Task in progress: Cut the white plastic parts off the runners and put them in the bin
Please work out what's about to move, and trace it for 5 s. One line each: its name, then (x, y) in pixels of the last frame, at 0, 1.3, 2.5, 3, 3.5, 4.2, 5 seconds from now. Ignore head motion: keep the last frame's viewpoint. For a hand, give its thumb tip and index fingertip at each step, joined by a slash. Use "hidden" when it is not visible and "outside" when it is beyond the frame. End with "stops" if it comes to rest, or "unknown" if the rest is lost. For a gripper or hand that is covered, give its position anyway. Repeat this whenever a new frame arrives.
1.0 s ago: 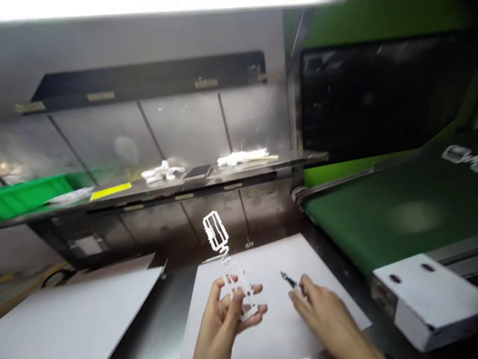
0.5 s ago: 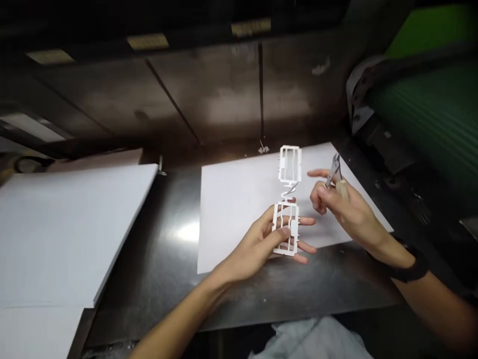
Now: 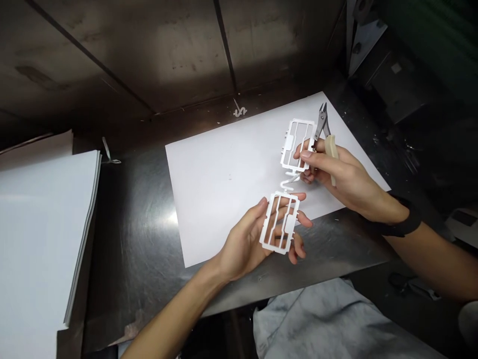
side cutters with cream handles: (326, 138) (334, 140) (336, 139) (335, 141) (329, 144) (321, 146) (298, 198)
white plastic frame: (279, 222) (254, 216) (255, 206) (249, 202) (253, 208) (258, 213) (248, 202)
white plastic frame: (298, 146) (264, 130) (254, 132) (228, 131) (232, 127) (253, 125) (291, 135)
white S-shaped plastic runner: (289, 182) (258, 180) (254, 169) (237, 165) (241, 166) (254, 173) (265, 179)
left hand: (270, 195)/(309, 198) (239, 188)/(277, 189) (243, 180)/(272, 178) (231, 179)/(258, 169) (233, 183)/(266, 173) (243, 191)/(280, 184) (273, 203)/(276, 208)
right hand: (298, 153)/(299, 162) (302, 157)/(296, 161) (301, 159)/(297, 161) (300, 164)/(297, 166) (297, 166)/(292, 169) (297, 165)/(288, 173) (284, 212)/(309, 215)

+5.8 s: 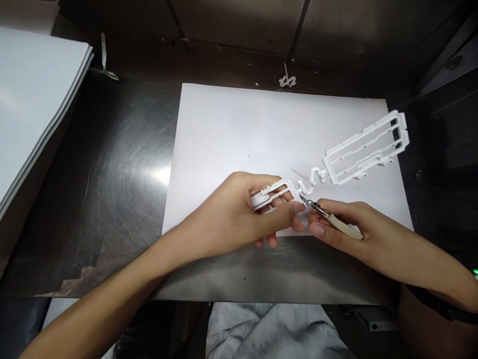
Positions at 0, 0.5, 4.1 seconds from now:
side cutters with cream handles: (326, 214) (326, 219) (394, 153)
white plastic frame: (273, 195) (277, 202) (287, 190)
white plastic frame: (366, 149) (367, 159) (366, 188)
white S-shaped plastic runner: (313, 178) (316, 186) (366, 131)
left hand: (312, 212)/(306, 227) (306, 219)/(305, 235) (310, 166)/(302, 155)
right hand: (304, 234)/(316, 242) (308, 240)/(310, 246) (375, 169)/(349, 174)

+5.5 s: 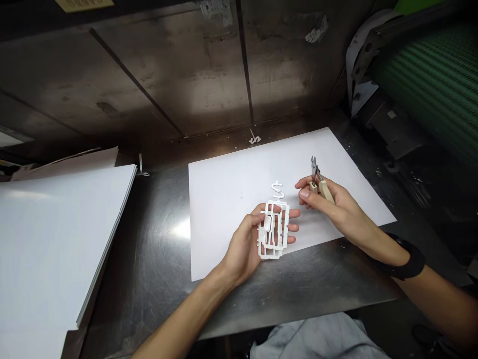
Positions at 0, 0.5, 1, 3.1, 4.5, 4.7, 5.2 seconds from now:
side cutters with cream handles: (317, 178) (310, 187) (322, 190) (305, 233) (283, 228) (288, 220) (371, 299)
white plastic frame: (270, 235) (274, 247) (258, 229) (263, 236) (237, 212) (244, 211) (241, 219)
white plastic frame: (276, 225) (278, 240) (263, 224) (262, 229) (239, 208) (246, 206) (237, 212)
white S-shaped plastic runner: (277, 190) (292, 202) (277, 196) (280, 214) (279, 235) (283, 226) (362, 272)
left hand: (268, 213)/(281, 212) (271, 221)/(294, 223) (276, 210)/(278, 219) (280, 228)/(285, 239) (223, 191)/(241, 186) (228, 193)/(242, 188) (241, 195)/(244, 191)
right hand: (297, 191)/(296, 190) (293, 202)/(289, 198) (304, 199)/(309, 205) (292, 251)/(324, 259) (285, 227)/(282, 226) (285, 223)/(283, 224) (386, 278)/(367, 276)

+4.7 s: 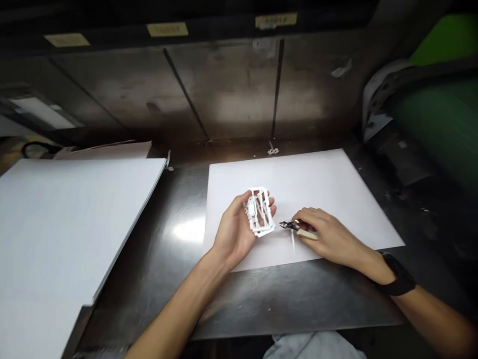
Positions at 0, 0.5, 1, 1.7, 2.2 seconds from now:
side cutters with cream handles: (297, 228) (381, 298) (287, 160) (314, 201) (316, 206)
white plastic frame: (258, 213) (253, 221) (260, 228) (270, 238) (272, 235)
white plastic frame: (261, 209) (250, 214) (266, 219) (294, 226) (301, 234)
white S-shaped plastic runner: (293, 233) (375, 269) (269, 152) (262, 157) (262, 157)
left hand: (245, 195)/(259, 192) (255, 199)/(258, 196) unknown
right hand: (293, 232)/(292, 232) (395, 282)/(378, 276) (278, 169)/(283, 170) (300, 216)/(309, 226) (300, 218)/(302, 228)

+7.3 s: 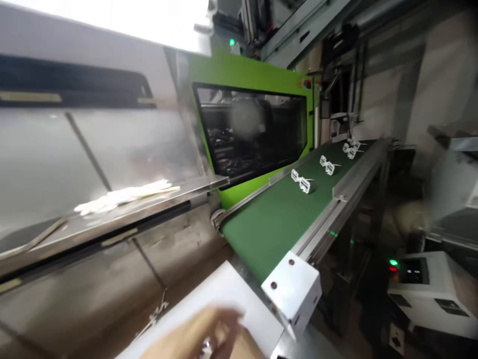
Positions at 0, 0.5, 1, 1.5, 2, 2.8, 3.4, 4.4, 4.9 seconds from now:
side cutters with cream handles: hidden hidden hidden (206, 340) (215, 337) (210, 333) outside outside outside
white plastic frame: (305, 185) (306, 183) (203, 328) outside outside outside outside outside outside
white plastic frame: (295, 176) (301, 168) (228, 235) outside outside (124, 345) outside (164, 353) outside
white S-shaped plastic runner: (300, 181) (305, 175) (216, 272) outside outside outside outside outside outside
left hand: (256, 241)/(255, 239) (309, 178)/(301, 181) (213, 294)/(222, 309) outside outside outside outside outside outside

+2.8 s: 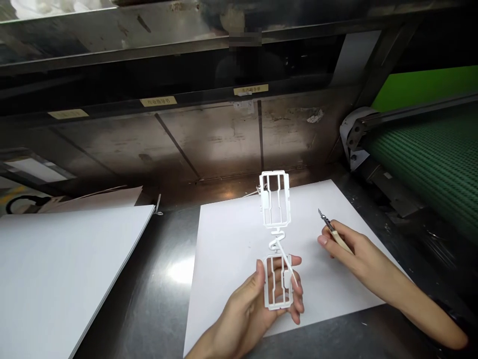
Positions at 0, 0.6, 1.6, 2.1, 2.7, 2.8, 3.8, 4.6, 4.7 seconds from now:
side cutters with cream handles: (332, 231) (336, 263) (333, 288) (336, 297) (327, 300) (329, 301) (328, 303) (326, 271) (322, 264)
white plastic frame: (279, 281) (276, 284) (283, 291) (285, 296) (277, 302) (278, 303) (276, 297) (261, 280) (247, 261)
white plastic frame: (275, 198) (265, 211) (310, 228) (314, 245) (304, 256) (307, 256) (315, 257) (259, 240) (259, 240)
white S-shaped plastic runner: (277, 241) (270, 242) (295, 263) (300, 273) (292, 278) (294, 279) (296, 279) (265, 259) (265, 259)
left hand: (264, 256)/(301, 263) (297, 280)/(301, 271) (314, 307)/(304, 317) (315, 315)/(305, 329) (309, 309)/(303, 330) (308, 310)/(305, 330) (303, 306)/(293, 330) (284, 284)/(270, 295) (271, 268)/(261, 265)
right hand: (318, 234)/(326, 248) (315, 271)/(320, 272) (318, 307)/(332, 314) (324, 326)/(339, 328) (313, 329)/(351, 342) (314, 328)/(353, 344) (318, 325)/(346, 339) (311, 282)/(332, 293) (309, 273)/(326, 284)

